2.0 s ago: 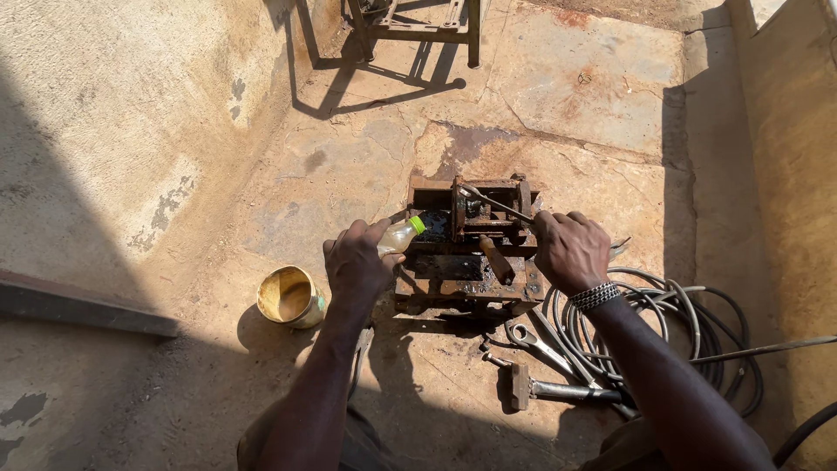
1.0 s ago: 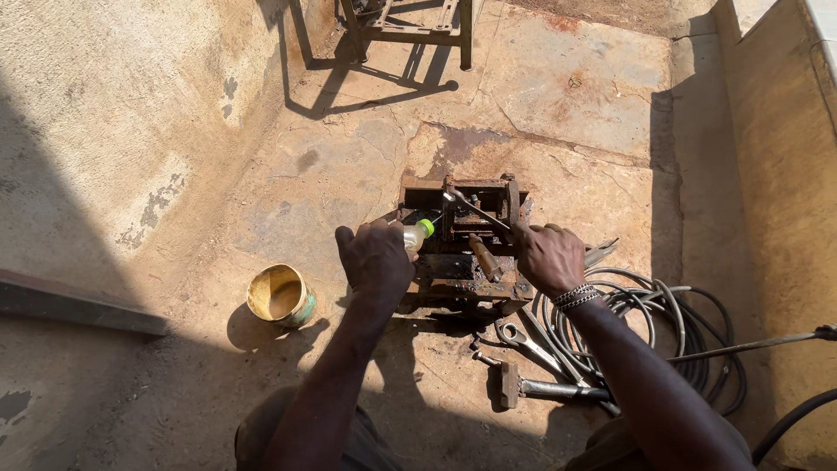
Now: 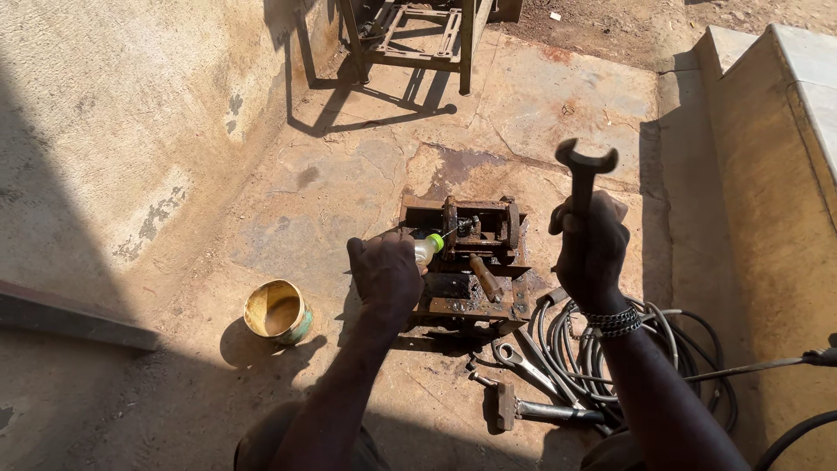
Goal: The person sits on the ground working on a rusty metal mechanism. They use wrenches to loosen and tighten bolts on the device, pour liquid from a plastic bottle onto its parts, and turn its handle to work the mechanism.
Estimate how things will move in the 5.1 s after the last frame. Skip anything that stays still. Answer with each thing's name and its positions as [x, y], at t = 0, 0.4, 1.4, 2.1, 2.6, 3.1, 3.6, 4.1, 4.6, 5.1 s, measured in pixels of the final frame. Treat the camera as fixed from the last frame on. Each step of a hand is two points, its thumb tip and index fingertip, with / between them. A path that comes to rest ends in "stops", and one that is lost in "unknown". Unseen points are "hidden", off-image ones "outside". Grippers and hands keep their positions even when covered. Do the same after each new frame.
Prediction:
plastic bottle with green cap: [418, 253] [414, 255] [415, 255] [445, 280] [443, 283] [448, 283] [384, 246] [392, 246] [397, 244] [401, 244]
dark open-end wrench: [581, 199] [603, 216] [508, 236] [553, 228] [562, 230] [539, 238] [540, 253] [546, 250] stops
left hand: [409, 262]/[406, 255] [405, 264]/[399, 258] [414, 269]/[400, 258] [444, 263]/[445, 255] [444, 267]/[434, 256] [452, 267]/[453, 265] [372, 253]/[367, 250] [376, 244]/[376, 247] [380, 244]/[378, 250] [388, 245]/[384, 248]
right hand: [564, 224]/[557, 231] [567, 229]/[561, 230] [523, 243]/[528, 250] [563, 243]/[571, 254] [571, 244]/[579, 259] [552, 253]/[558, 263] [551, 269]/[558, 276] [555, 265]/[563, 271] stops

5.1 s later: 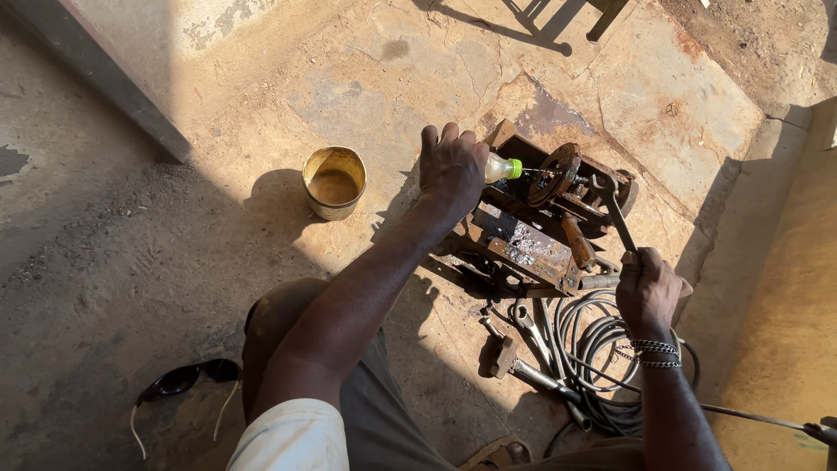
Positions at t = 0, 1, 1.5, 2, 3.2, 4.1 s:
plastic bottle with green cap: [492, 167] [478, 169] [484, 173] [484, 171] [478, 165] [474, 170]
dark open-end wrench: [624, 234] [750, 225] [618, 214] [635, 206] [665, 185] [732, 238]
left hand: [477, 163]/[472, 164] [453, 179]/[465, 158] [463, 186]/[474, 157] [463, 188]/[478, 152] [472, 188]/[468, 152] [471, 191]/[465, 154]
right hand: [629, 253]/[631, 262] [701, 226]/[689, 232] [651, 230]/[643, 229] [651, 226]/[644, 236] [665, 216]/[656, 218] [665, 221]/[657, 220]

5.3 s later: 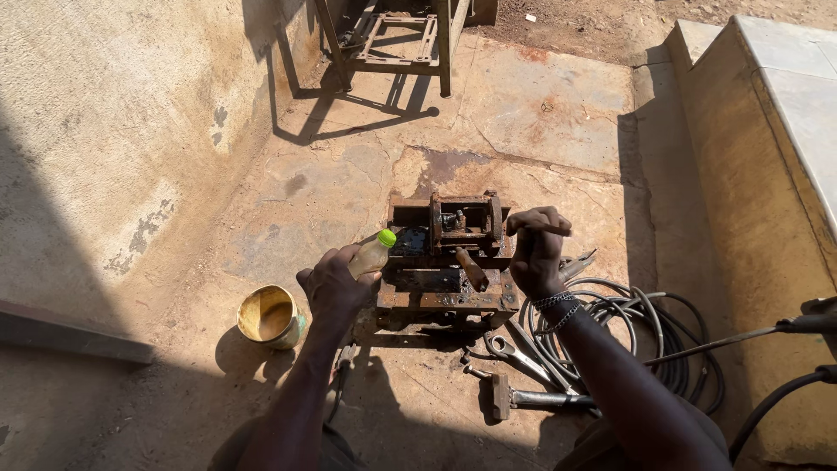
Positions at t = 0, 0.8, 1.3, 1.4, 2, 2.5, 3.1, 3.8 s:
plastic bottle with green cap: [368, 258] [339, 317] [336, 351] [336, 353] [364, 290] [422, 286] stops
dark open-end wrench: [534, 230] [481, 285] [492, 375] [483, 366] [484, 340] [484, 345] [487, 352] [483, 352]
left hand: [376, 276]/[358, 250] [347, 324]/[333, 298] [344, 358]/[328, 331] [344, 361]/[327, 335] [360, 280]/[360, 265] [422, 264]/[429, 264] [426, 265]/[430, 260] [422, 266]/[420, 258]
right hand: [518, 217]/[509, 220] [503, 291]/[504, 296] [503, 373]/[508, 374] [502, 364]/[507, 365] [517, 344]/[514, 340] [513, 346]/[513, 346] stops

